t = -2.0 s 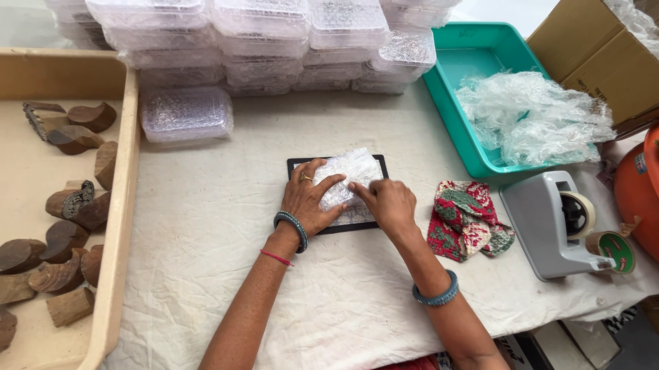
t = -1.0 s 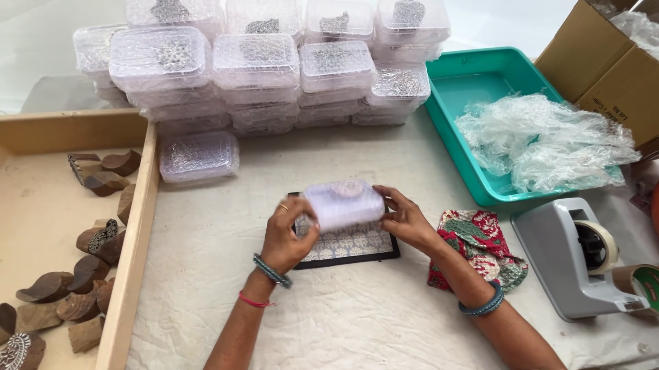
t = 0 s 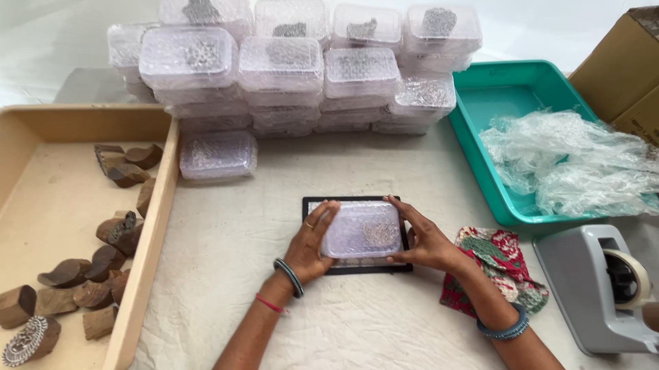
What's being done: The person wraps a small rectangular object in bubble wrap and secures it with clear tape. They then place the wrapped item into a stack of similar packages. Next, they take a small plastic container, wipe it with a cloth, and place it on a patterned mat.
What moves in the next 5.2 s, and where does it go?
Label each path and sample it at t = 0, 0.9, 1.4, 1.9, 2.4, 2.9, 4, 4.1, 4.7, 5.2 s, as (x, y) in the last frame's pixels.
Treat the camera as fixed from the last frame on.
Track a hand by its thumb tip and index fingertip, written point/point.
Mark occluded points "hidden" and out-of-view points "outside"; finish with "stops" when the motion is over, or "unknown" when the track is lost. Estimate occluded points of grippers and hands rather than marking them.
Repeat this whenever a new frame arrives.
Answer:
bubble-wrapped plastic box with wooden block: (360, 229) (283, 160) (279, 151) (276, 130) (278, 1) outside (273, 2) (273, 2) (271, 18) (271, 18)
left hand: (341, 260)/(339, 205) (291, 211)/(267, 187) (295, 214)/(286, 197) (295, 214)/(294, 204) stops
right hand: (389, 260)/(389, 194) (309, 186)/(319, 134) (307, 173)/(317, 127) (326, 158)/(322, 98) (314, 26)/outside (310, 21)/outside (302, 30)/outside (301, 23)/outside (308, 38)/outside (365, 203)/(359, 180)

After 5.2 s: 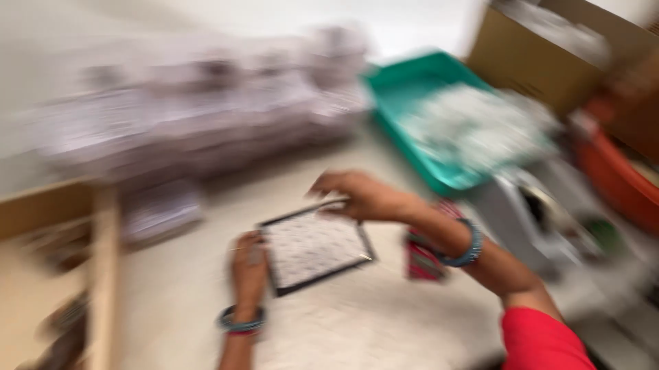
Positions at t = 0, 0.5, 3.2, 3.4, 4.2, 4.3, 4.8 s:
clear lilac hinged plastic container: hidden hidden outside outside outside (238, 276) (310, 229)
left hand: (263, 246)/(259, 238) (255, 262)/(249, 251) outside outside outside (216, 322)/(214, 286) (311, 265)/(269, 208)
right hand: (321, 214)/(310, 194) (421, 258)/(415, 239) unknown

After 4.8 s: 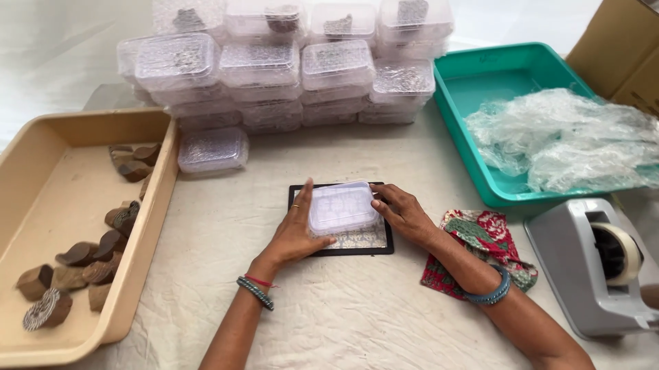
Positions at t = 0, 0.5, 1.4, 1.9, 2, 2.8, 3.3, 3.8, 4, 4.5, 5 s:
clear lilac hinged plastic container: (342, 209) (348, 212) (334, 217) (334, 217) (339, 217) (339, 213) (335, 213) (337, 212) (333, 213) stops
red and green floral cloth: (478, 253) (465, 254) (353, 192) (358, 210) (372, 200) (426, 230) (432, 226) stops
right hand: (373, 201)/(372, 187) (456, 282)/(462, 228) (356, 202)/(361, 192) (360, 229)/(357, 218) (377, 208)/(380, 197) (398, 223)/(396, 195) (363, 226)/(360, 210) (350, 225)/(349, 212) (334, 236)/(326, 222) (322, 230)/(319, 214) (326, 210)/(332, 206)

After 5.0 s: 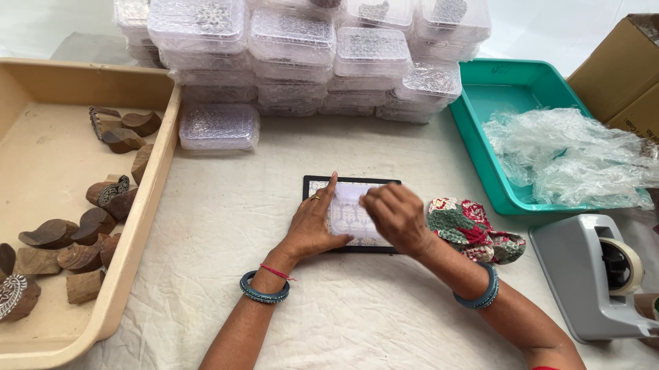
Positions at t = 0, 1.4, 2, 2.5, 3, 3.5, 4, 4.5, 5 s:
clear lilac hinged plastic container: (360, 211) (380, 222) (368, 225) (372, 228) (372, 222) (350, 209) (351, 198) stops
red and green floral cloth: (472, 232) (388, 173) (357, 177) (381, 188) (383, 191) (373, 214) (367, 204) (358, 217) (360, 198)
left hand: (356, 243)/(336, 173) (357, 189)/(367, 180) (340, 193)/(355, 186) (338, 192)/(359, 185) (342, 194)/(360, 185) (319, 187)/(336, 173) (328, 188)/(348, 193) (326, 186)/(339, 197) (336, 196)/(344, 203)
right hand: (359, 204)/(366, 201) (391, 186)/(388, 166) (357, 194)/(356, 183) (381, 194)/(386, 183) (392, 201)/(396, 190) (388, 221)/(376, 206) (372, 210)/(382, 208) (361, 229)/(366, 214) (359, 205)/(367, 201)

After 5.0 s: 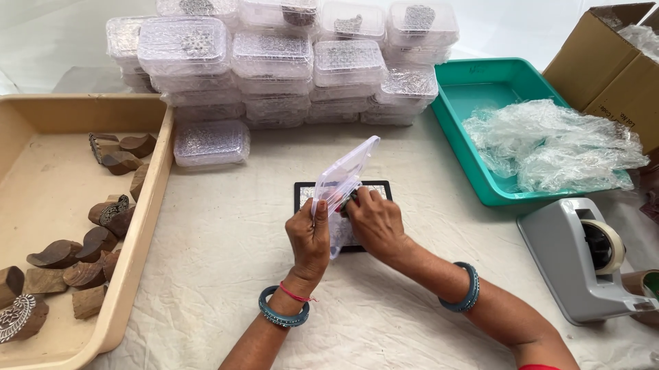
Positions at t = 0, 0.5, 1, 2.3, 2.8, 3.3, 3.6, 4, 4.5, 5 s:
clear lilac hinged plastic container: (339, 199) (330, 193) (316, 190) (324, 192) (299, 189) (332, 202) (343, 214) (344, 220) (316, 195) (320, 200)
red and green floral cloth: (350, 202) (335, 269) (332, 200) (338, 266) (323, 252) (376, 194) (356, 208) (347, 218) (380, 214) (388, 185)
left hand: (323, 201)/(332, 208) (311, 199)/(325, 197) (294, 185)/(310, 194) (291, 191)/(313, 191) (259, 196)/(284, 190) (288, 189)/(310, 191) (300, 193)/(307, 168) (305, 198)/(305, 168) (277, 189)/(292, 176) (316, 206)/(322, 203)
right hand: (350, 210)/(357, 205) (332, 259)/(334, 263) (330, 222)/(331, 198) (334, 253)/(316, 244) (332, 264)/(333, 257) (393, 201)/(387, 184) (376, 195)/(363, 186) (340, 210)/(334, 205) (389, 240)/(381, 213) (379, 207)/(388, 179)

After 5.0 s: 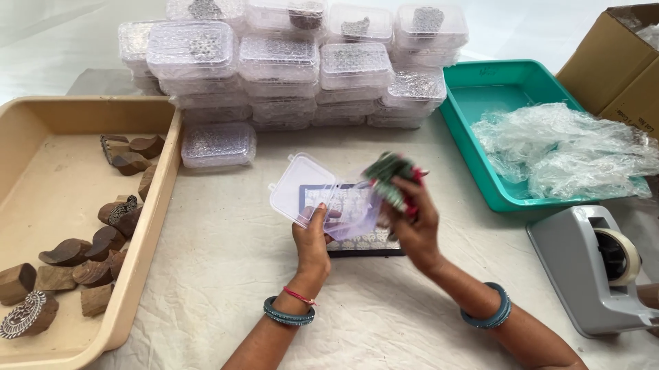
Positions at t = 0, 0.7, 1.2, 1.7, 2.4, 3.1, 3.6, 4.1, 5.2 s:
clear lilac hinged plastic container: (326, 200) (330, 196) (335, 190) (355, 217) (367, 245) (366, 239) (372, 253) (370, 262) (355, 220)
red and green floral cloth: (393, 185) (357, 235) (355, 228) (443, 195) (368, 208) (401, 237) (373, 211) (371, 215) (389, 208)
left hand: (322, 206)/(328, 203) (325, 206)/(326, 199) (331, 208)/(341, 201) (333, 210)/(332, 200) (334, 233)/(337, 227) (341, 228)/(341, 224) (348, 231)/(349, 221) (346, 231)/(354, 219) (330, 216)/(329, 202)
right hand: (384, 208)/(394, 180) (361, 262)/(352, 254) (364, 256)/(350, 235) (462, 224)/(449, 206) (389, 229)/(374, 209) (422, 253)/(401, 258) (382, 232)/(375, 227) (364, 248)/(356, 241) (411, 234)/(390, 208)

